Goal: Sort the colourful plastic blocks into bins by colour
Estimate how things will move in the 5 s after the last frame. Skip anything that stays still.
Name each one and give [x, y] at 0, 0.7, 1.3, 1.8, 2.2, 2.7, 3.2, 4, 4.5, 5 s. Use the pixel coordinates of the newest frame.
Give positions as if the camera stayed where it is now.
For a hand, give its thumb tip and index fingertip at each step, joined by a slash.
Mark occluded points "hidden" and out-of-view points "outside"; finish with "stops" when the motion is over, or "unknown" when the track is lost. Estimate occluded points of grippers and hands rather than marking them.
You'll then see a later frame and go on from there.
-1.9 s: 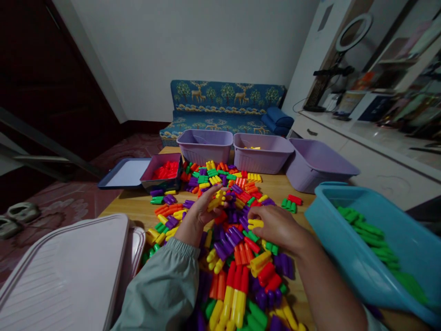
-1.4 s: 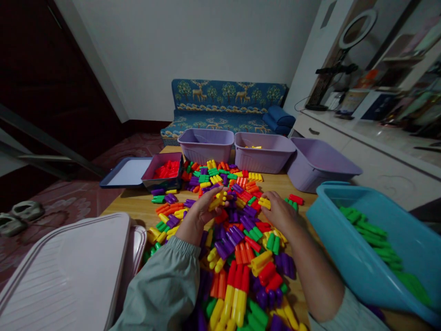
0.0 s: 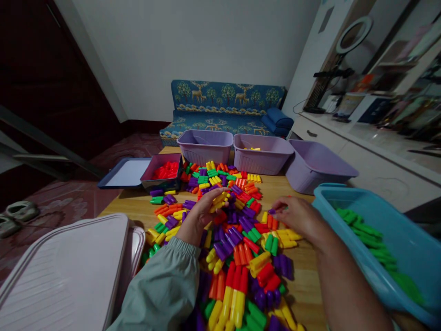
handful of yellow blocks: [220, 200] [220, 198] [231, 195] [224, 196] [217, 198] [221, 205] [215, 191] [228, 193] [257, 155] [254, 148]
left hand: [225, 189]/[229, 188] [221, 185]/[228, 185] [234, 190]/[236, 194] [234, 188]/[230, 196] [221, 178]/[226, 195] [233, 186]/[237, 195] [210, 175]/[219, 182] [226, 180]/[226, 173] [223, 205]/[220, 191] [222, 207]/[220, 192]
right hand: [276, 214]/[272, 210] [270, 215]/[272, 210] [242, 188]/[248, 188] [256, 182]/[259, 181] [242, 191]/[242, 184] [232, 200]/[227, 193] [226, 195]/[229, 189] [231, 190]/[228, 191] [254, 152]/[252, 156] unknown

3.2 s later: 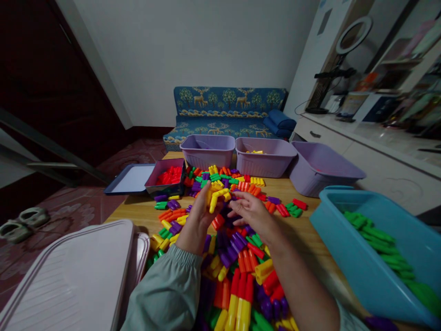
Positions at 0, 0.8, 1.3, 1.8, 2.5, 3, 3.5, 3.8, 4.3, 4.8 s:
handful of yellow blocks: [218, 197] [231, 198] [259, 160] [256, 152] hidden hidden hidden hidden hidden hidden
pile of mixed colourful blocks: [230, 241] [230, 241] [230, 241] [230, 241] [229, 242] [228, 239] [230, 226] [231, 219] stops
left hand: [213, 180]/[222, 187] [229, 186]/[228, 178] [226, 210]/[223, 196] [226, 213]/[224, 197] [210, 225]/[214, 203] [216, 218]/[217, 204] [215, 217]/[218, 205] [214, 211]/[217, 206] [217, 214]/[218, 204] [216, 224]/[218, 202]
right hand: [229, 201]/[232, 195] [234, 195]/[231, 196] [257, 157]/[255, 161] unknown

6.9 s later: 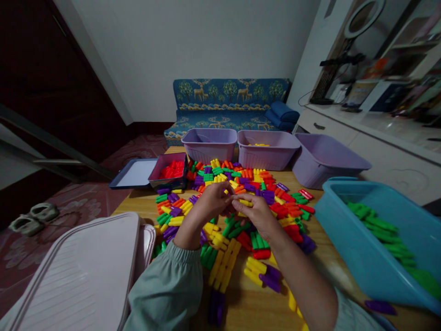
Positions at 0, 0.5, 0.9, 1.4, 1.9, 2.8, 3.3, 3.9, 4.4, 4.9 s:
handful of yellow blocks: [245, 202] [251, 199] [253, 198] [247, 199] [238, 204] [239, 201] [243, 202] [272, 141] [264, 140] hidden
left hand: [238, 197]/[235, 198] [211, 228]/[219, 223] [210, 230]/[213, 224] [231, 194]/[226, 190] [234, 200]/[227, 191] [235, 199]/[234, 188] [229, 197]/[232, 189] [231, 203]/[225, 190] [229, 202]/[224, 192] [226, 201]/[224, 192]
right hand: [232, 201]/[230, 198] [243, 192]/[241, 190] [245, 190]/[243, 188] [246, 190]/[244, 190] [229, 204]/[232, 199] [238, 195]/[234, 194] [243, 191]/[239, 190] [268, 134]/[271, 134] [274, 124]/[267, 129] [255, 195]/[259, 191]

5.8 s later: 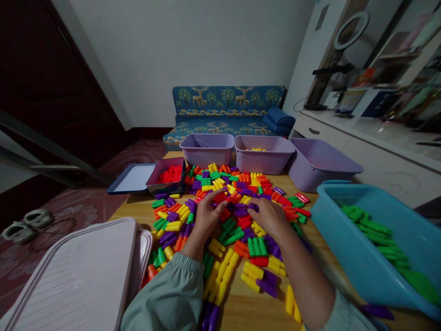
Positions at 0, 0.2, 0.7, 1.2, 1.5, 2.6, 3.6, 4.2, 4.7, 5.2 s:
handful of purple blocks: [253, 208] [253, 197] [234, 210] [224, 209] [217, 210] [223, 211] [223, 213] [216, 200] [214, 134] hidden
left hand: [228, 201]/[226, 190] [228, 199]/[227, 189] [226, 203]/[228, 189] [223, 193]/[229, 189] [225, 197]/[224, 192] [236, 215]/[234, 202] [227, 195]/[234, 198] [213, 188]/[215, 190] [204, 125]/[212, 128] unknown
right hand: [249, 209]/[248, 206] [248, 198]/[246, 197] [236, 221]/[231, 205] [225, 210]/[218, 195] [256, 198]/[250, 191] [261, 209]/[258, 204] [231, 204]/[225, 199] [243, 193]/[236, 196] [241, 194]/[235, 199] [239, 196]/[233, 201]

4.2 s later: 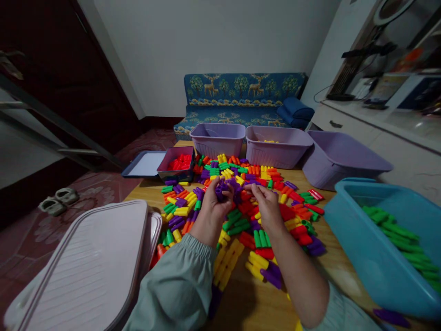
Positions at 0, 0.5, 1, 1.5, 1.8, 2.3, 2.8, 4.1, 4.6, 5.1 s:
handful of purple blocks: [225, 189] [226, 122] hidden hidden hidden hidden hidden hidden hidden hidden
handful of green blocks: [236, 222] [236, 222] [236, 222] [236, 222] [236, 222] [236, 222] [230, 215] [257, 192] [239, 217] [246, 196]
left hand: [222, 177]/[224, 178] [216, 112]/[224, 115] unknown
right hand: [253, 184]/[245, 187] [251, 185]/[244, 190] [248, 187]/[242, 192] [245, 188]/[240, 195] [236, 202]/[234, 202] [240, 228]/[227, 210] [237, 222]/[232, 208] [256, 184]/[253, 191] [250, 224]/[246, 213] [237, 198]/[242, 200]

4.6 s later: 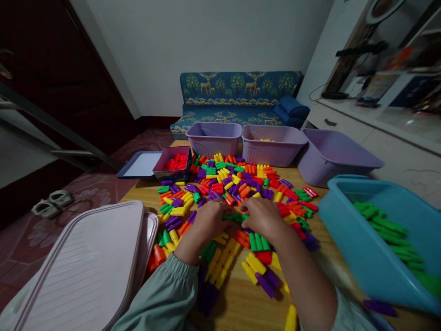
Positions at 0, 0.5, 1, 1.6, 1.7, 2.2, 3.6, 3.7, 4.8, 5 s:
handful of green blocks: [235, 216] [241, 196] [241, 195] [251, 198] [243, 200] [234, 202] [360, 195] [371, 194] hidden hidden
left hand: [227, 222]/[234, 213] [230, 197]/[225, 199] [233, 197]/[229, 197] [224, 192]/[223, 186] [208, 178]/[221, 181] [233, 196]/[238, 184] [234, 207]/[238, 200] [233, 207]/[237, 200] [218, 234]/[220, 221] [219, 215]/[219, 215]
right hand: [246, 223]/[242, 212] [233, 197]/[238, 200] [232, 189]/[236, 192] [249, 181]/[248, 185] [240, 185]/[239, 188] [233, 187]/[228, 186] unknown

